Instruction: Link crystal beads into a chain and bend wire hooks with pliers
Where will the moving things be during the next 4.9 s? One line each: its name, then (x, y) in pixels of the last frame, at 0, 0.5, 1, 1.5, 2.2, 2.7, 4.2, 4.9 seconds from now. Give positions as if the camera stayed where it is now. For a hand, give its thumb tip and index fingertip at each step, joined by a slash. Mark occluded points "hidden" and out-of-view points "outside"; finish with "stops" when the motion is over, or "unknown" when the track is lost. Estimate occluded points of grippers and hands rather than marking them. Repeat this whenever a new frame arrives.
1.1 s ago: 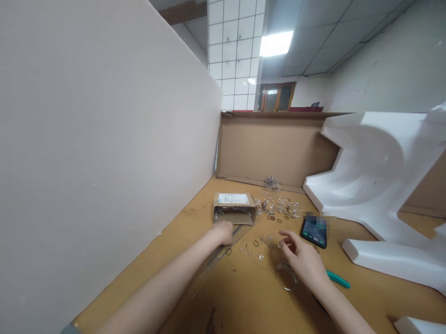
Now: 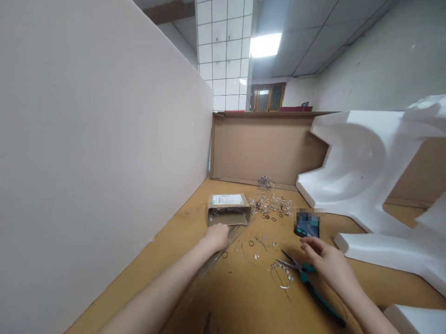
bunch of long thin wires: hidden (212, 244) (182, 265) (230, 225) (245, 244) (251, 240) (245, 254) (247, 256)
left hand: (228, 240)/(225, 235) (225, 239)/(221, 241) (199, 252)/(203, 252) (232, 218)/(228, 219) (248, 252)/(245, 258) (252, 261)/(250, 265) (246, 253)/(247, 260) (247, 256)/(247, 260)

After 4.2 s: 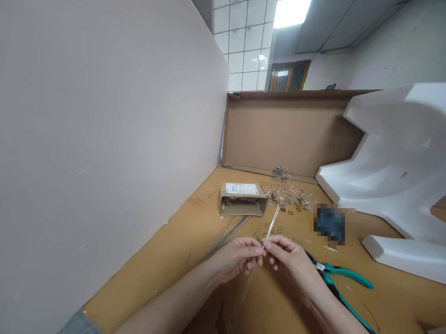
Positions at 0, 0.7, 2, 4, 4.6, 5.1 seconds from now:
bunch of long thin wires: (262, 249) (264, 251) (248, 224) (290, 109) (270, 256) (252, 242)
left hand: (264, 249)/(263, 255) (265, 251)/(264, 255) (245, 237)/(248, 242) outside (267, 224)/(270, 228) (254, 230)/(259, 239)
right hand: (264, 242)/(263, 245) (265, 241)/(266, 248) (252, 268)/(249, 277) (287, 137)/(283, 141) (267, 269)/(266, 280) (297, 228)/(298, 227)

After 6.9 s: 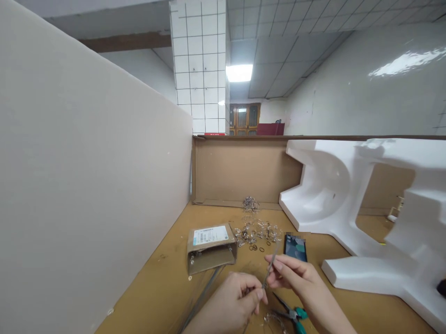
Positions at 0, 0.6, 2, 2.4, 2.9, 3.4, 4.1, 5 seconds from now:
bunch of long thin wires: (266, 281) (263, 292) (266, 291) (270, 290) (267, 301) (269, 291) (248, 290) (270, 292)
left hand: (261, 293)/(266, 307) (267, 290)/(266, 298) (271, 261)/(286, 243) (278, 253)/(295, 248) (274, 274)/(273, 279) (277, 273)/(267, 275) (237, 280)/(237, 301) (250, 323)/(249, 331)
right hand: (272, 261)/(264, 260) (273, 261)/(268, 265) (270, 268)/(268, 278) (276, 265)/(273, 274) (282, 260)/(278, 268) (278, 264)/(273, 273) (258, 294)/(258, 310) (269, 294)/(260, 287)

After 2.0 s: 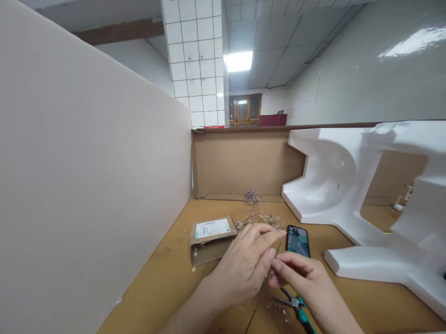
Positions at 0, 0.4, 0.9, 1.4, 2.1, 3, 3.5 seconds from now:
bunch of long thin wires: (266, 282) (270, 281) (268, 291) (269, 281) (249, 280) (271, 281) (255, 265)
left hand: (271, 253)/(287, 234) (279, 244)/(296, 239) (275, 265)/(274, 270) (277, 264)/(268, 266) (238, 271)/(238, 291) (252, 311)/(250, 318) (244, 299)/(245, 305)
right hand: (270, 259)/(268, 269) (276, 256)/(274, 265) (283, 252)/(279, 260) (278, 255)/(274, 264) (259, 284)/(259, 298) (270, 283)/(261, 277) outside/(305, 296)

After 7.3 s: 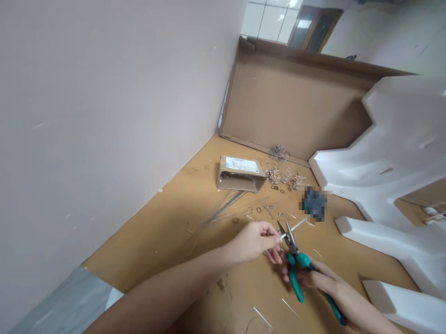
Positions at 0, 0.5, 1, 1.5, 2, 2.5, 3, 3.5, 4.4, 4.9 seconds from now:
green-handled needle-nose pliers: (296, 258) (295, 256) (294, 256) (294, 258) (291, 255) (284, 247) (289, 247) (282, 274) (276, 273) (281, 273)
bunch of long thin wires: (295, 227) (298, 235) (297, 235) (296, 235) (296, 233) (286, 228) (294, 225) (291, 216) hidden hidden
bunch of short wire pieces: hidden hidden hidden hidden hidden hidden (268, 245) (261, 237) (264, 246) (266, 246)
left hand: (287, 238)/(279, 243) (291, 247)/(282, 246) (285, 246)/(281, 247) (283, 247)/(280, 248) (280, 245)/(278, 246) (275, 240)/(272, 241) (277, 243)/(269, 243) (278, 227)/(266, 228) (279, 227)/(271, 232) (277, 227)/(272, 231)
right hand: (302, 275)/(284, 264) (300, 274)/(283, 266) (300, 275)/(290, 276) (297, 273)/(292, 280) (282, 262)/(285, 271) (279, 257)/(285, 265) (286, 255)/(289, 260) (286, 284)/(281, 286) (282, 286)/(276, 277) (280, 280)/(276, 258)

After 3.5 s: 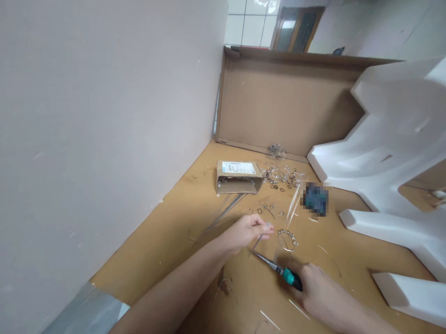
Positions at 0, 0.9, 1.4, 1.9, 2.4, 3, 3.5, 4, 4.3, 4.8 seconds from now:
bunch of long thin wires: (291, 214) hidden hidden (282, 243) (295, 233) (346, 238) (339, 238) (332, 238) (347, 232) hidden
bunch of short wire pieces: (261, 238) (265, 247) (266, 247) (274, 256) (270, 253) (269, 249) (267, 250) (265, 245) stops
left hand: (276, 227)/(265, 229) (277, 226)/(271, 232) (275, 227)/(271, 231) (284, 247)/(280, 249) (285, 244)/(280, 246) (283, 239)/(275, 243) (284, 240)/(276, 244) (277, 233)/(271, 238) (272, 225)/(268, 232) (273, 228)/(269, 233)
right hand: (291, 284)/(287, 286) (288, 286)/(281, 278) (286, 281)/(281, 258) (287, 233)/(278, 240) (292, 234)/(286, 236) (334, 229)/(338, 238) (345, 231)/(353, 240) (328, 220)/(328, 230) (346, 214)/(340, 218) (351, 246)/(359, 254)

